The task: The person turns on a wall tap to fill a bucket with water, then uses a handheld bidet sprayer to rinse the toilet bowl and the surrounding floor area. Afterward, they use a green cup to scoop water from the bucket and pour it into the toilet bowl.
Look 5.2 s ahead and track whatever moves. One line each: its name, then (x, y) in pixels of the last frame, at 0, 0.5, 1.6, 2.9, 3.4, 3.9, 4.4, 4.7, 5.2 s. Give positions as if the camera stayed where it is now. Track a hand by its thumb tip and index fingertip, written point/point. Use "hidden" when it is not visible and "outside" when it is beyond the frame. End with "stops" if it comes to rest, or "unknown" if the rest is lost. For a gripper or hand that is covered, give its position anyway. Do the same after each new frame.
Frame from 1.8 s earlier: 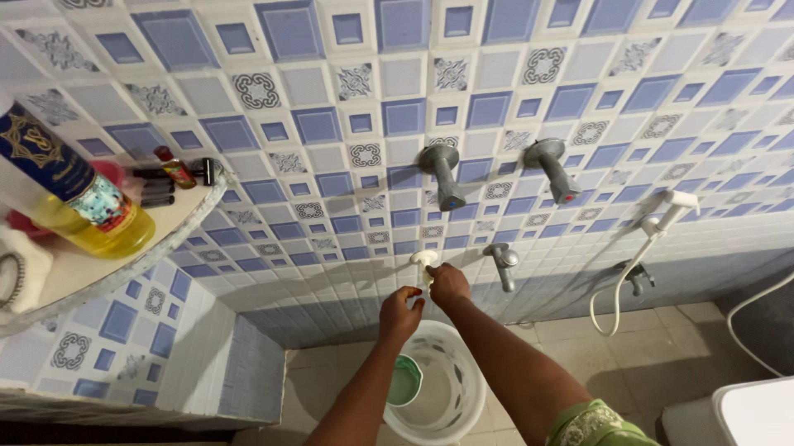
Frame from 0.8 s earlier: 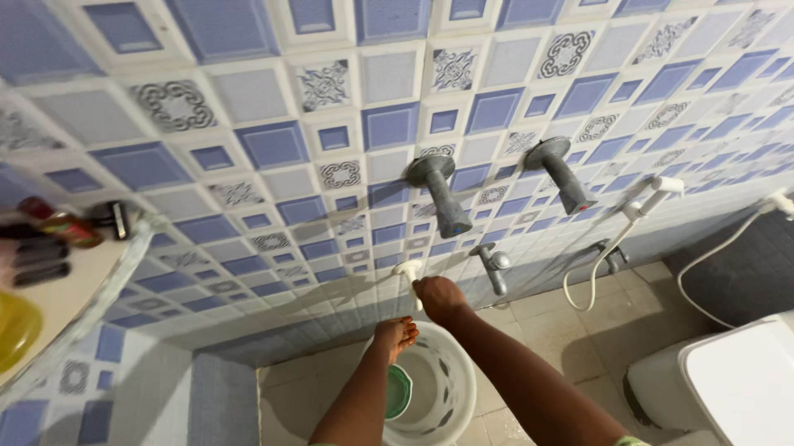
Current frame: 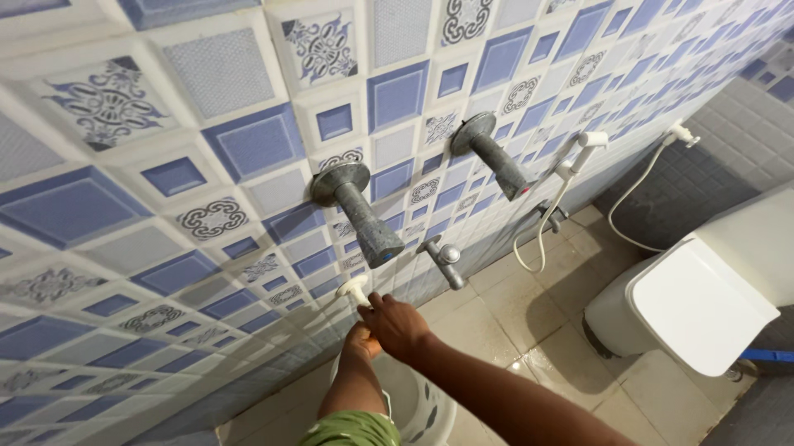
white plastic tap handle: (365, 302) (364, 300) (367, 299) (371, 289) (366, 288) (367, 295) (367, 295) (367, 288) (375, 289)
left hand: (379, 305)/(385, 303) (375, 304)/(386, 303) (383, 296)/(353, 320) (365, 324)/(369, 331) (376, 342)/(373, 345) (380, 345)/(380, 347) (379, 356)/(377, 354) (382, 358)/(379, 355) (383, 330)/(369, 303)
right hand: (374, 330)/(366, 313) (372, 325)/(364, 308) (413, 301)/(414, 303) (368, 311)/(383, 300) (362, 307)/(380, 299) (361, 308)/(377, 300) (362, 307)/(380, 302) (362, 301)/(379, 299) (393, 315)/(388, 293)

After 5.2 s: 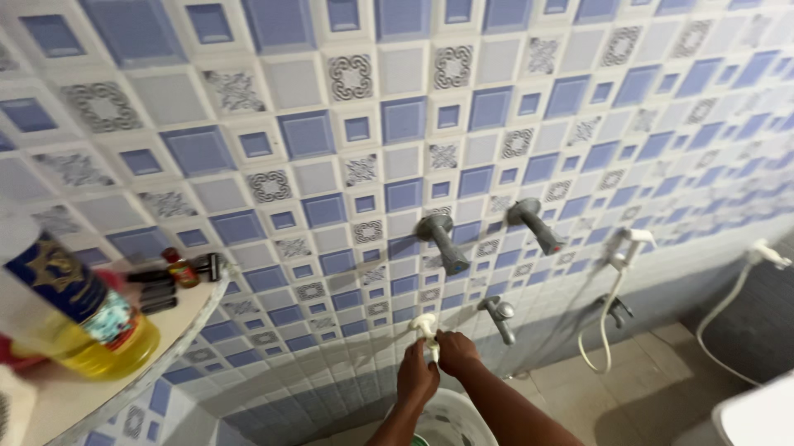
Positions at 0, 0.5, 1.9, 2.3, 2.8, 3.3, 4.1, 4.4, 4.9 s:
left hand: (432, 364)/(423, 339) (438, 363)/(439, 333) (437, 361)/(444, 332) (437, 361)/(446, 332) (437, 360)/(447, 334) (443, 359)/(450, 333) (432, 361)/(445, 332) stops
right hand: (442, 357)/(440, 339) (445, 374)/(442, 338) (446, 368)/(449, 353) (447, 368)/(448, 347) (450, 369)/(450, 349) (447, 369)/(450, 345) (449, 375)/(447, 340) (451, 375)/(446, 341) (441, 372)/(446, 338)

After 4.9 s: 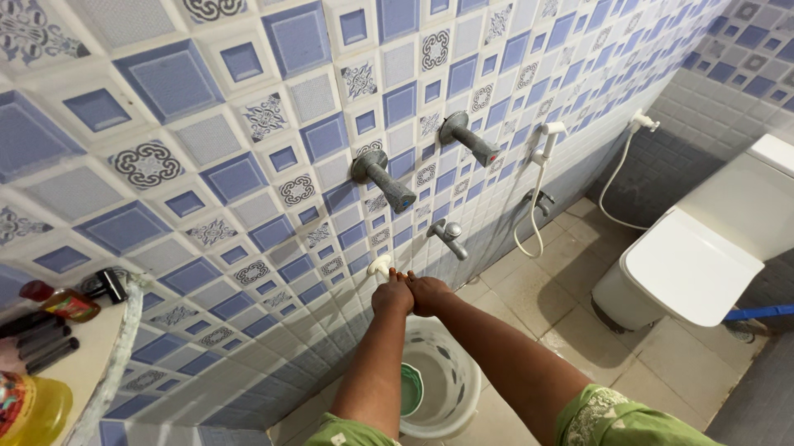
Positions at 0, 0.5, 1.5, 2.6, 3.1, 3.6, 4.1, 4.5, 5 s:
left hand: (401, 297)/(397, 269) (400, 295)/(397, 270) (396, 298)/(393, 270) (485, 359)/(481, 358) (515, 392)/(512, 388) (525, 399)/(523, 395) (534, 400)/(534, 396) (524, 389)/(524, 386) (492, 377)/(490, 373)
right hand: (407, 307)/(403, 275) (407, 310)/(407, 289) (484, 326)/(490, 297) (595, 405)/(598, 403) (633, 433)/outside outside outside outside outside

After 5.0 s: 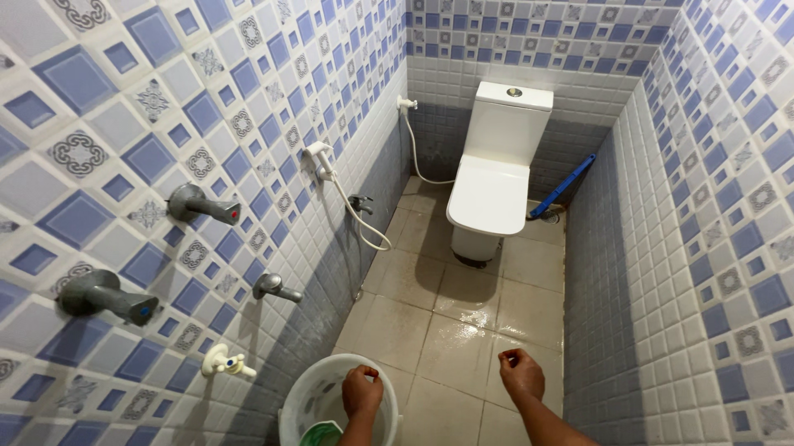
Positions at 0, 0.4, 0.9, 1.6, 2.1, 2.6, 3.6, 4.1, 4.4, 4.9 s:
white handheld bidet sprayer: (323, 159) (323, 159) (323, 159) (323, 159) (323, 159) (323, 159) (317, 170) (310, 169) (311, 158) (388, 164)
left hand: (376, 378)/(373, 375) (363, 380)/(361, 378) (362, 374)/(358, 374) (364, 355)/(363, 353) (399, 319)/(397, 319) (402, 284)/(398, 284) (332, 184)/(313, 183) (317, 165)/(305, 170) (320, 157)/(315, 161) (390, 166)/(389, 163)
right hand: (500, 355)/(505, 358) (492, 354)/(501, 360) (495, 355)/(507, 359) (499, 342)/(504, 340) (516, 298)/(519, 297) (497, 265)/(501, 266) (418, 198)/(423, 199) (403, 185)/(407, 187) (390, 164)/(390, 170) (396, 154)/(384, 175)

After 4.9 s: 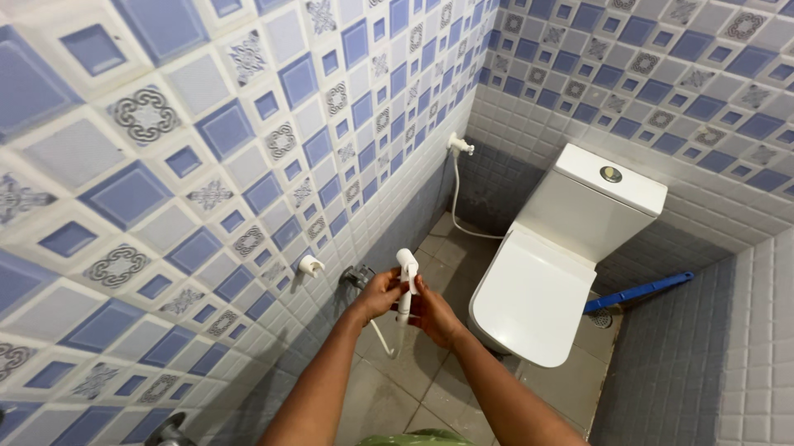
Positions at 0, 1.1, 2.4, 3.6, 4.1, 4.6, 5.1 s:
white handheld bidet sprayer: (407, 282) (414, 299) (427, 322) (446, 320) (506, 406) outside outside
left hand: (410, 282)/(412, 270) (414, 307)/(415, 309) (425, 327)/(422, 332) (446, 327)/(438, 324) (484, 401)/(473, 387) outside/(529, 437) outside/(568, 432)
right hand: (421, 277)/(399, 288) (414, 309)/(415, 301) (430, 324)/(430, 322) (448, 319)/(445, 315) (520, 404)/(506, 399) outside outside/(619, 444)

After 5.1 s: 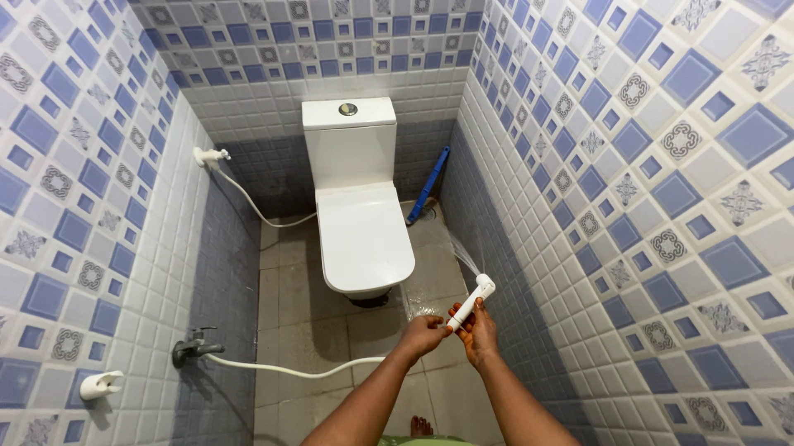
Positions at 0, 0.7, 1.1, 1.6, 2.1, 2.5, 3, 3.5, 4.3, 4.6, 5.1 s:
white handheld bidet sprayer: (469, 304) (469, 293) (464, 324) (406, 330) (324, 335) (286, 334) (248, 333) (221, 333) (241, 302) (245, 292) (217, 297)
left hand: (450, 329)/(439, 319) (454, 321)/(443, 313) (444, 331)/(435, 323) (402, 337)/(391, 322) (325, 327)/(318, 329) (278, 328)/(283, 333) (241, 332)/(246, 336) (220, 330)/(225, 336) (241, 304)/(237, 305) (246, 296)/(240, 295) (221, 297)/(214, 304)
right hand: (480, 301)/(472, 298) (482, 288)/(469, 291) (479, 313)/(463, 319) (411, 323)/(401, 331) (331, 340)/(330, 333) (289, 337)/(293, 330) (251, 332)/(253, 333) (224, 337)/(223, 339) (249, 306)/(245, 307) (255, 298)/(253, 295) (231, 308)/(233, 294)

